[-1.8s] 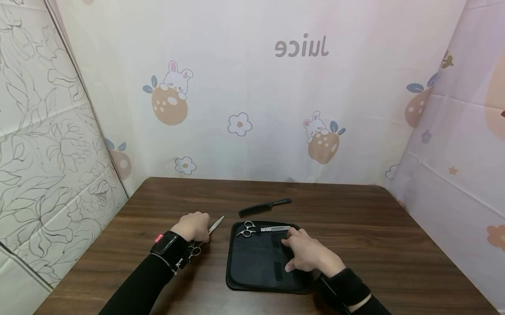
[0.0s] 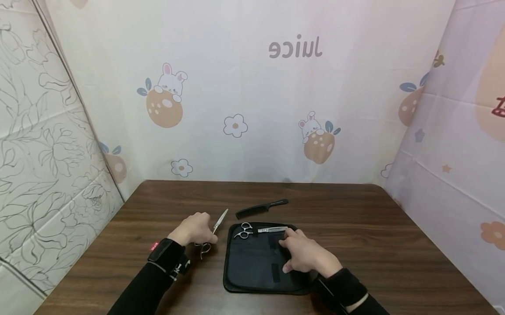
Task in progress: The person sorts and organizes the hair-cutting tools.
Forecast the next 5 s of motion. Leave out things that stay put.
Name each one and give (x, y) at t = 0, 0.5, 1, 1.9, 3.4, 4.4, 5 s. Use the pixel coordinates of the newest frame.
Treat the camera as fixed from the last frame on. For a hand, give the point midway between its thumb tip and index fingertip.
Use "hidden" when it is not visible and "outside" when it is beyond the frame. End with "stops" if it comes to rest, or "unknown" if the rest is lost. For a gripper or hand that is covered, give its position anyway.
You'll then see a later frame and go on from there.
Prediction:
silver hair-cutting scissors: (213, 232) (222, 228) (231, 226) (242, 221) (255, 224) (262, 224) (265, 223)
left hand: (215, 239) (226, 236) (235, 232) (247, 226) (261, 229) (269, 230) (272, 229)
right hand: (289, 259) (289, 259) (289, 259) (289, 259) (288, 245) (279, 210) (279, 209)

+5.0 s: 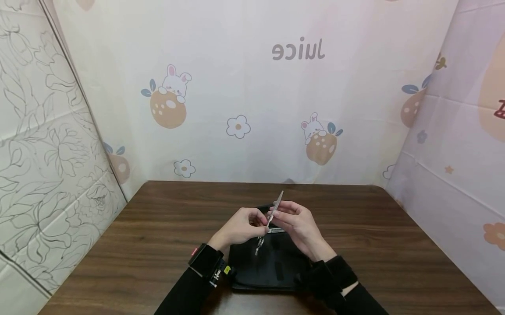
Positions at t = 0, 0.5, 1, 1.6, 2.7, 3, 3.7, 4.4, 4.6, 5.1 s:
silver hair-cutting scissors: (268, 223) (270, 223) (272, 221) (280, 219) (297, 218) (301, 217) (300, 218) (300, 225) stops
left hand: (275, 229) (277, 228) (279, 227) (272, 227) (256, 235) (258, 239) (259, 243) stops
right hand: (282, 209) (281, 210) (281, 210) (287, 209) (300, 209) (304, 211) (304, 219) (305, 227) (306, 228) (307, 232)

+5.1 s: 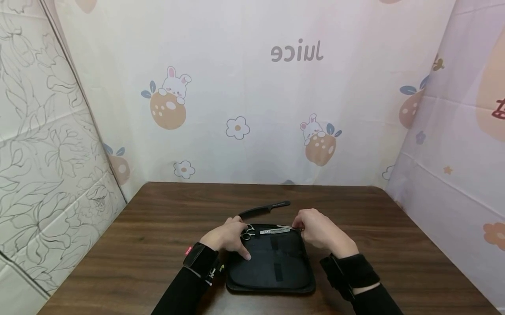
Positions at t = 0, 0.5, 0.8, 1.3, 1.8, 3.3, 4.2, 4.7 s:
silver hair-cutting scissors: (299, 229) (300, 233) (300, 233) (300, 236) (301, 238) (297, 242) (293, 242) (290, 242)
right hand: (306, 232) (308, 235) (308, 236) (308, 238) (310, 240) (305, 245) (301, 244) (299, 244)

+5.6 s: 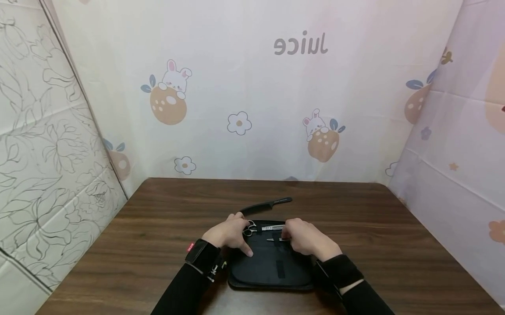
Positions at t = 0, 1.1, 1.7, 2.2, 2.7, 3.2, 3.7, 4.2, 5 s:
right hand: (295, 241) (294, 241) (305, 242) (306, 241) (302, 241) (299, 241) (297, 242) (303, 238) (304, 241)

